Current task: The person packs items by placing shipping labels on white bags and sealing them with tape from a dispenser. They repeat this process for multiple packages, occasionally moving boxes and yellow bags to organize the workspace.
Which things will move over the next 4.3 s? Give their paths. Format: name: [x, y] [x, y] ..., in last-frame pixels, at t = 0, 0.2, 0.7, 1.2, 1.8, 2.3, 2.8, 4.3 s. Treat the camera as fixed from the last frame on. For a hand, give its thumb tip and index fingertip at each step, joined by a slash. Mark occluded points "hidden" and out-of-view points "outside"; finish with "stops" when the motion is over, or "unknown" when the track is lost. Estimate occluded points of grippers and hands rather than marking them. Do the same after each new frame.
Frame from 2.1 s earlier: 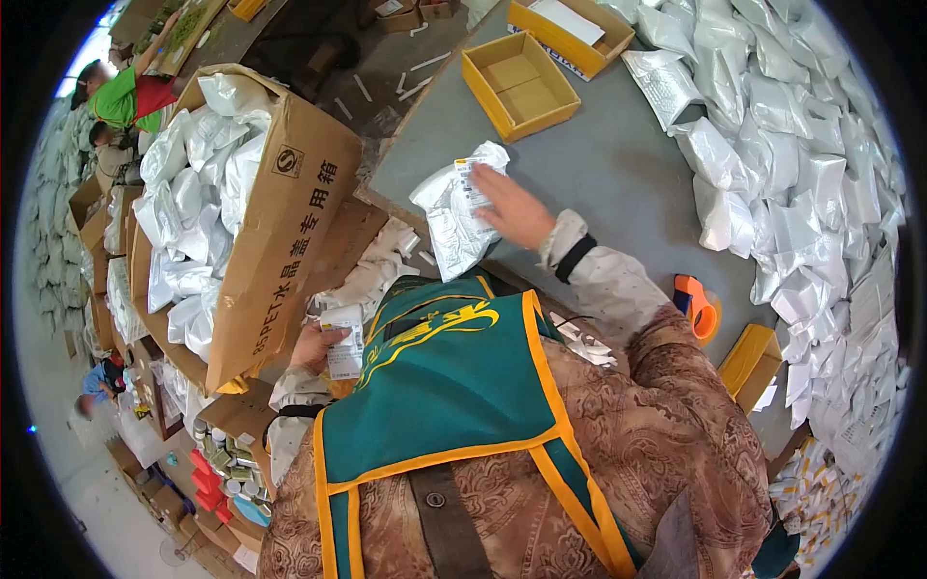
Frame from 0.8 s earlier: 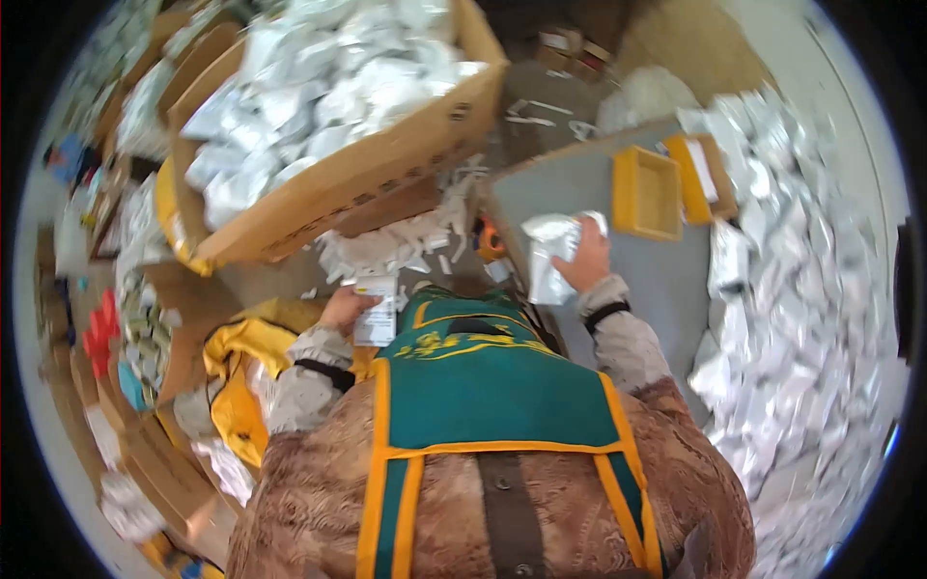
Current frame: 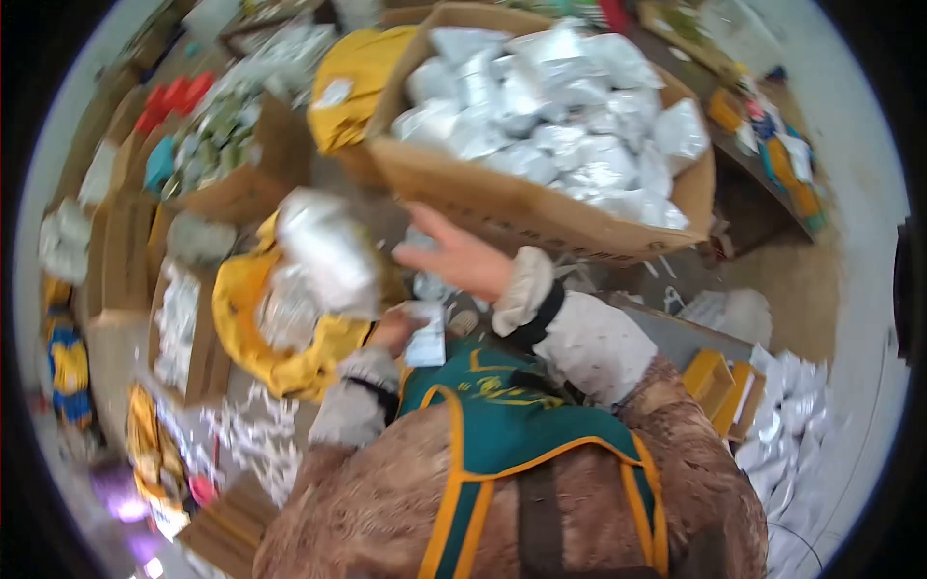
white mailer bag: [330, 253] [295, 265] [295, 265] hidden hidden hidden hidden hidden
strip of shipping labels: [426, 334] [417, 316] [459, 287] [546, 308] [608, 382] [639, 396] [625, 400] [590, 386]
white mailer bag: hidden [646, 202] [643, 171] [687, 425] [716, 473] stops
white shipping label: hidden hidden hidden hidden hidden [684, 397] hidden [638, 374]
left hand: [431, 321]/[434, 309] [418, 305]/[421, 292] [467, 278]/[474, 267] [542, 313]/[568, 302] [628, 375]/[625, 375] [634, 402]/[649, 392] [634, 402]/[638, 402] [638, 396]/[634, 384]
right hand: [452, 249]/[448, 225] [529, 172]/[534, 150] [649, 164]/[648, 163] [646, 429]/[651, 432] [637, 393]/[636, 392] [695, 411]/[688, 407] [654, 413]/[662, 411] [651, 415]/[653, 401]

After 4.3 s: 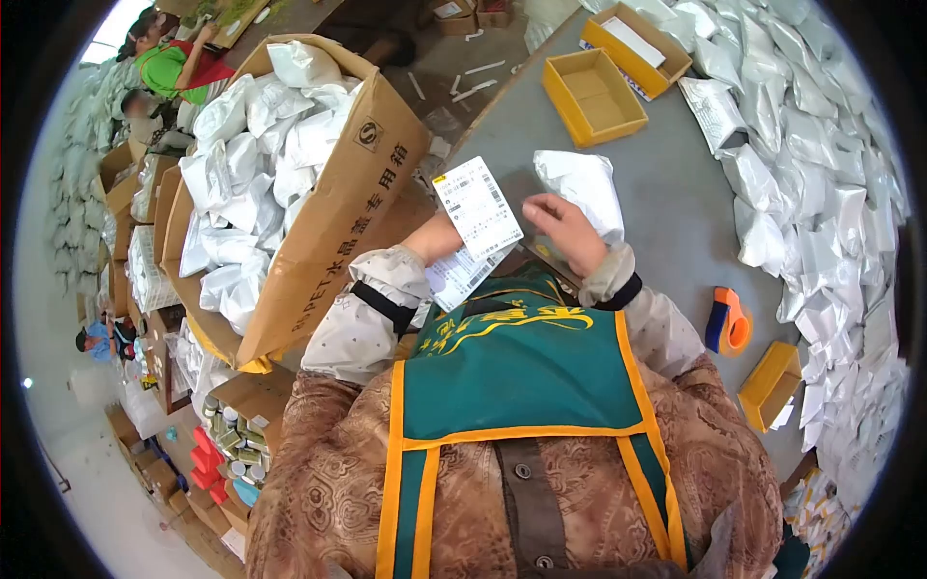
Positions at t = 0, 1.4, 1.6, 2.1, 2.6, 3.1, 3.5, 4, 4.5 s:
strip of shipping labels: [459, 275] [538, 266] [536, 266] [538, 266] [538, 267] [541, 264] [524, 267] [489, 281] [417, 367]
white mailer bag: [582, 188] [627, 186] [624, 186] [630, 185] [629, 182] [624, 178] [606, 179] [509, 213] [258, 401]
white shipping label: [478, 207] [619, 183] [609, 187] [589, 190] [582, 195] [578, 197] [567, 199] [528, 209] hidden
left hand: [496, 221]/[498, 208] [585, 236]/[566, 244] [568, 244]/[559, 245] [567, 246]/[563, 244] [567, 246]/[559, 244] [569, 243]/[564, 243] [554, 243]/[543, 241] [520, 251]/[519, 242] [393, 343]/[399, 329]
right hand: [521, 217]/[522, 196] [639, 178]/[634, 180] [630, 181]/[623, 181] [608, 184]/[602, 187] [597, 201]/[605, 187] [585, 210]/[586, 171] [575, 188]/[568, 162] [548, 185]/[549, 178] [309, 285]/[310, 288]

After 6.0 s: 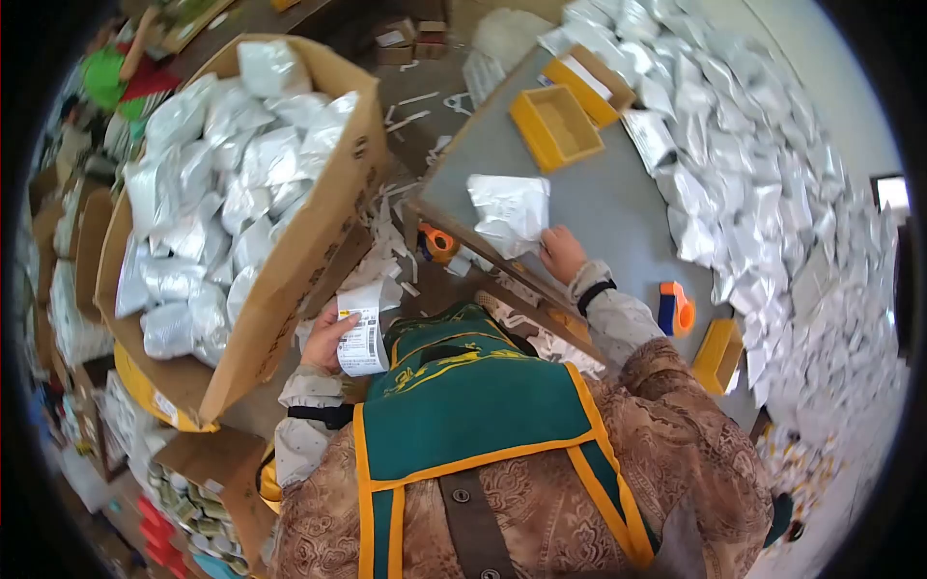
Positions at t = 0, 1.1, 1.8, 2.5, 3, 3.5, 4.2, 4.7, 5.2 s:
strip of shipping labels: [364, 331] [449, 257] [451, 269] [447, 304] [393, 330] [484, 292] [507, 280] [507, 281] [502, 290]
white mailer bag: [508, 211] [528, 216] [523, 221] [523, 221] [523, 221] [517, 217] [523, 206] [510, 211] [514, 223]
white shipping label: hidden hidden [450, 236] [456, 270] [535, 171] [552, 157] [532, 199] [520, 206] [517, 216]
left hand: [355, 317]/[358, 302] [446, 245]/[448, 242] [462, 293]/[462, 279] [447, 298]/[451, 288] [390, 308]/[395, 312] [493, 249]/[490, 259] [523, 252]/[523, 247] [523, 258]/[520, 254] [518, 264]/[515, 259]
right hand: [544, 250]/[547, 243] [503, 240]/[506, 200] [468, 196]/[472, 192] [457, 258]/[457, 259] [552, 170]/[554, 169] [578, 154]/[578, 155] [554, 232]/[545, 215] [533, 242]/[521, 193] [526, 213]/[518, 176]

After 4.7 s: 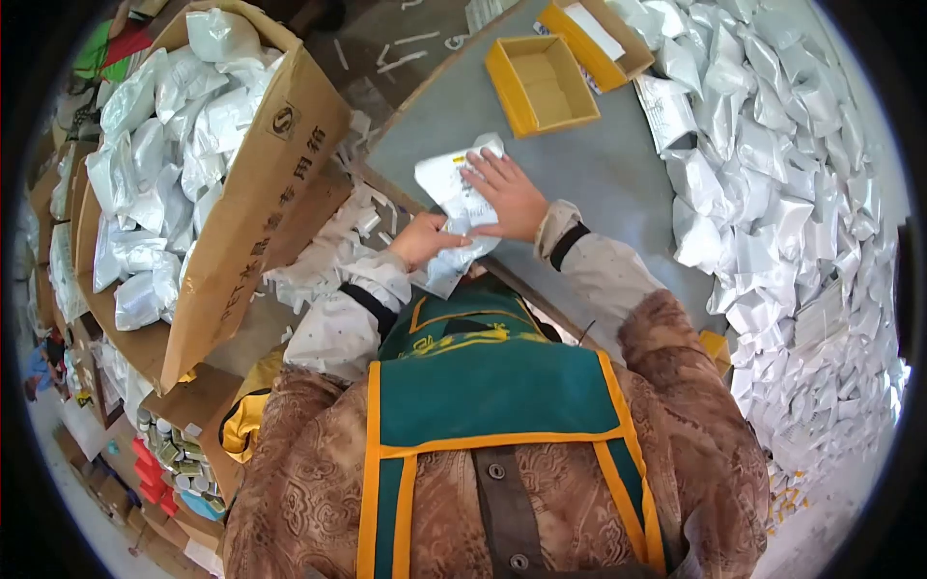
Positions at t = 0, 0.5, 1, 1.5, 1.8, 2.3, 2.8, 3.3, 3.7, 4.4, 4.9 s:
strip of shipping labels: [445, 271] [440, 278] [404, 294] [329, 377] [301, 383] [282, 371] [323, 311] [395, 271] [403, 254] [356, 297] [308, 313]
white mailer bag: [458, 188] [465, 201] [427, 209] [274, 471] [277, 479] [277, 479] hidden hidden hidden hidden hidden
white shipping label: [466, 185] [465, 195] [421, 210] hidden hidden hidden hidden hidden hidden hidden hidden
white mailer bag: hidden hidden hidden hidden [161, 305] [151, 307] [434, 175] [481, 179] stops
white shipping label: hidden hidden hidden hidden hidden hidden hidden hidden [427, 186] [469, 140] [508, 100]
left hand: [466, 246]/[467, 238] [461, 251]/[462, 243] [399, 259]/[399, 261] [304, 364]/[310, 353] [278, 370]/[285, 360] [259, 354]/[267, 345] [315, 289]/[325, 282] [396, 220]/[411, 224] [403, 263]/[405, 224] [370, 274]/[375, 262] [314, 298]/[321, 300]
right hand: [479, 228]/[467, 169] [474, 194]/[468, 147] [392, 178]/[407, 165] [168, 383]/[172, 367] [162, 317]/[176, 279] [150, 292]/[157, 287] [451, 233]/[455, 227] [422, 240]/[429, 234] [450, 158]/[453, 156] [377, 258]/[377, 249] [552, 112]/[558, 109]

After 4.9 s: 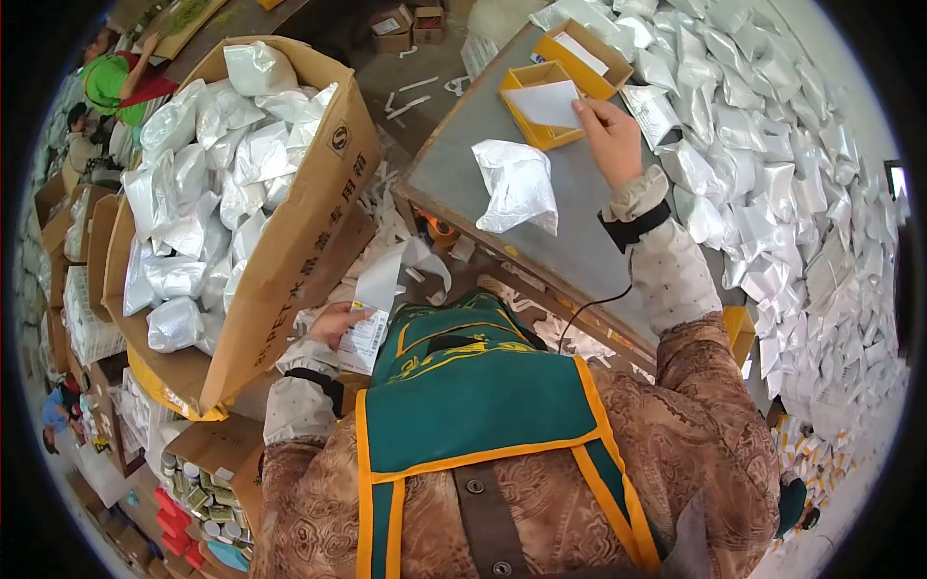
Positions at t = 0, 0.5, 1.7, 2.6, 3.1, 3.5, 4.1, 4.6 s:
strip of shipping labels: [365, 321] [461, 261] [489, 267] [483, 275] [477, 278] [465, 285] [395, 364] [360, 376]
white mailer bag: [516, 185] [516, 185] [502, 192] [509, 201] [499, 207] [501, 216] [332, 500] [303, 518]
white shipping label: [542, 104] [557, 134] [522, 188] [513, 193] [504, 200] [498, 214] hidden hidden
left hand: [372, 304]/[376, 310] [480, 224]/[472, 237] [502, 238]/[499, 242] [492, 241]/[489, 246] [483, 241]/[481, 242] [467, 249]/[466, 252] [365, 356]/[373, 347] [338, 360]/[346, 357]
right hand: [576, 107]/[577, 108] [585, 132]/[583, 135] [525, 211]/[524, 170] [517, 162]/[515, 136] [501, 167]/[502, 146] [487, 176]/[494, 162] [251, 374]/[245, 359] [257, 271]/[249, 261]

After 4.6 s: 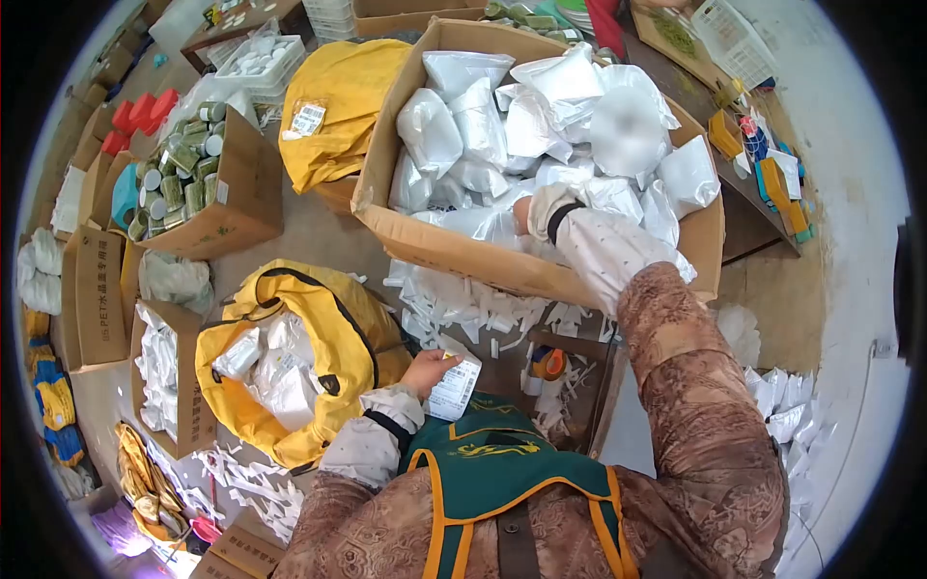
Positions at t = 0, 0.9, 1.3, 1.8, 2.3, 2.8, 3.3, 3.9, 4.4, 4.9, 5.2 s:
strip of shipping labels: [452, 385] [593, 400] [610, 438] [618, 446] [620, 455] [605, 458] [547, 395] [550, 413] [549, 405] [514, 398] [466, 410]
white mailer bag: [485, 227] [636, 432] [658, 453] [659, 453] [659, 453] [659, 453] [659, 453] [659, 453] [659, 453] [643, 424] [585, 377]
white shipping label: hidden hidden hidden [620, 447] [651, 446] [620, 458] [699, 471] [664, 457] [654, 437] [653, 417] hidden
left hand: [460, 358]/[462, 362] [614, 385]/[613, 383] [632, 431]/[624, 429] [633, 444]/[629, 440] [613, 458]/[617, 452] [606, 461]/[609, 458] [548, 399]/[545, 392] [565, 409]/[561, 404] [562, 402]/[559, 398] [530, 392]/[528, 387] [487, 387]/[486, 378]
right hand: [516, 235]/[517, 218] [616, 446]/[614, 438] [642, 463]/[626, 462] [644, 448]/[643, 446] [669, 454]/[671, 452] [629, 463]/[623, 458] [680, 495]/[688, 491] [655, 461]/[674, 451] [645, 434]/[671, 427] [647, 420]/[668, 417] [594, 363]/[579, 338]

